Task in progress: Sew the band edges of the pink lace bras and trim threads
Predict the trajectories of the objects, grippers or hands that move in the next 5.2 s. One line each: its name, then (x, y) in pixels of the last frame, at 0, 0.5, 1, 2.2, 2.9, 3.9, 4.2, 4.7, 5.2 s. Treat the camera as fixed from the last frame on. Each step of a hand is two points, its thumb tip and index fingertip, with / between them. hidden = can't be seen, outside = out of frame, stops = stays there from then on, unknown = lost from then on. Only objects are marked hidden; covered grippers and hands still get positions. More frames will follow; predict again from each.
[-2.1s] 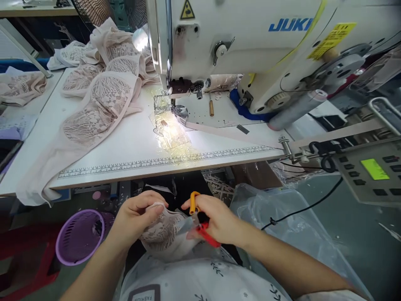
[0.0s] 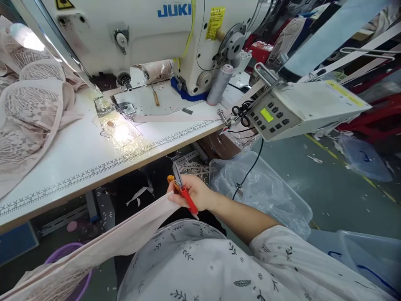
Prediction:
red and orange scissors: (182, 189) (177, 179) (177, 179) (173, 181) (174, 182) (180, 190) (174, 191) (168, 195) (171, 194)
pink lace bra: (94, 251) (114, 230) (130, 209) (129, 213) (56, 266) (153, 206) (168, 197) (162, 199) (147, 208)
right hand: (166, 204)/(172, 196) (169, 188)/(176, 184) (168, 188)/(176, 185) (178, 182)/(174, 180) (167, 194)/(173, 190) (180, 192)/(187, 190) (174, 194)/(181, 191) (167, 198)/(173, 196) (171, 197)/(178, 195)

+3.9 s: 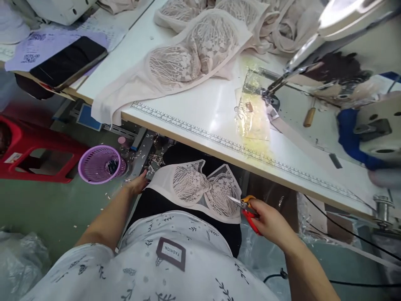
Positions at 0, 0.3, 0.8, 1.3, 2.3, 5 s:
red and orange scissors: (246, 209) (242, 205) (232, 201) (240, 205) (265, 186) (250, 201)
pink lace bra: (189, 184) (205, 190) (203, 188) (300, 234) stops
pink lace bra: (191, 54) (191, 54) (191, 54) (191, 54) (207, 126) (165, 198)
right hand: (244, 210)/(255, 217) (239, 206)/(251, 213) (230, 202)/(238, 207) (238, 207)/(249, 214) (247, 188)/(242, 187) (248, 212)/(267, 214)

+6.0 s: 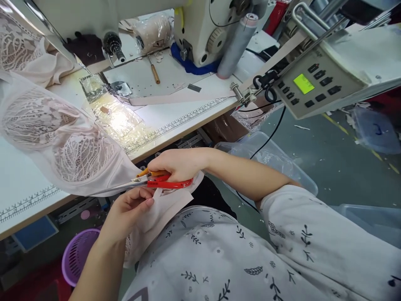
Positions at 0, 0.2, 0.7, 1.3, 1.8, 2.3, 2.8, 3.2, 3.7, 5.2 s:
red and orange scissors: (148, 180) (145, 175) (140, 175) (149, 174) (190, 205) (183, 204) (181, 203) (181, 180) (176, 192) (160, 209)
pink lace bra: (157, 217) (160, 217) (158, 215) (157, 217) (152, 223) (153, 223) (154, 223) (162, 219) (164, 222) (136, 227)
left hand: (153, 200)/(149, 203) (152, 197)/(147, 202) (151, 195)/(145, 201) (152, 197)/(153, 197) (154, 200)/(156, 203) (154, 198)/(156, 206) (154, 197)/(155, 205) (154, 203)/(149, 185) (156, 213)/(158, 191) (121, 239)/(128, 239)
right hand: (161, 187)/(165, 176) (160, 188)/(164, 174) (157, 189)/(160, 177) (155, 188)/(164, 176) (189, 225)/(203, 210) (179, 226)/(194, 211) (175, 221)/(192, 210) (169, 205)/(187, 188) (174, 203)/(182, 196) (170, 212)/(174, 205)

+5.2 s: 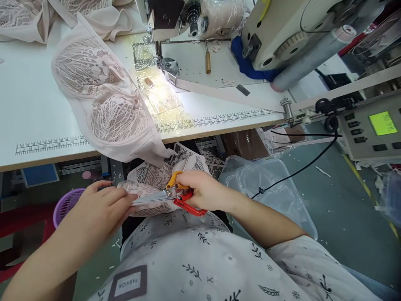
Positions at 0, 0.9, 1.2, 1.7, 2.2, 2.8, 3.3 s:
red and orange scissors: (174, 193) (213, 184) (213, 168) (205, 174) (205, 188) (202, 187) (204, 175)
pink lace bra: (147, 201) (177, 205) (189, 206) (186, 203) (182, 199) (177, 200) (174, 196)
left hand: (132, 205)/(135, 208) (168, 188)/(169, 158) (182, 186)/(185, 155) (187, 180)/(189, 185) (184, 177)/(179, 184) (181, 177)/(174, 182) (175, 177)/(168, 182)
right hand: (182, 199)/(191, 194) (195, 198)/(201, 189) (189, 192)/(195, 179) (186, 176)/(197, 175) (206, 215)/(215, 194) (192, 203)/(210, 195) (195, 188)/(213, 186)

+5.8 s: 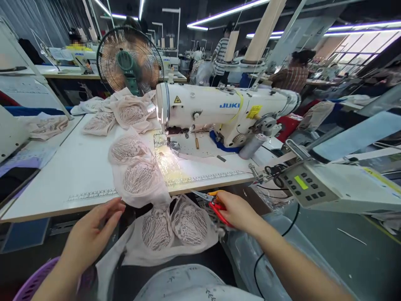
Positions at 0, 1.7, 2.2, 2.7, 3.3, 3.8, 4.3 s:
red and orange scissors: (213, 201) (194, 208) (164, 236) (183, 218) (180, 206) (178, 203) (175, 205)
pink lace bra: (135, 166) (155, 215) (156, 220) (159, 254) (174, 238) (178, 238) (178, 240)
right hand: (216, 206)/(220, 208) (188, 217)/(195, 211) (177, 268)/(181, 256) (194, 224)/(192, 221) (186, 218)/(191, 212) (184, 218)/(190, 210) (183, 215)/(190, 208)

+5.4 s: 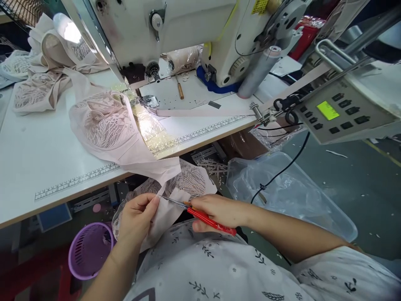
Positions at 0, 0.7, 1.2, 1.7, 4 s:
red and orange scissors: (191, 209) (189, 194) (175, 197) (213, 173) (184, 223)
pink lace bra: (160, 216) (163, 214) (138, 202) (171, 205) (145, 223)
right hand: (188, 230)/(203, 216) (182, 210)/(199, 203) (179, 211)/(180, 205) (207, 174)/(221, 175) (193, 223)/(192, 217)

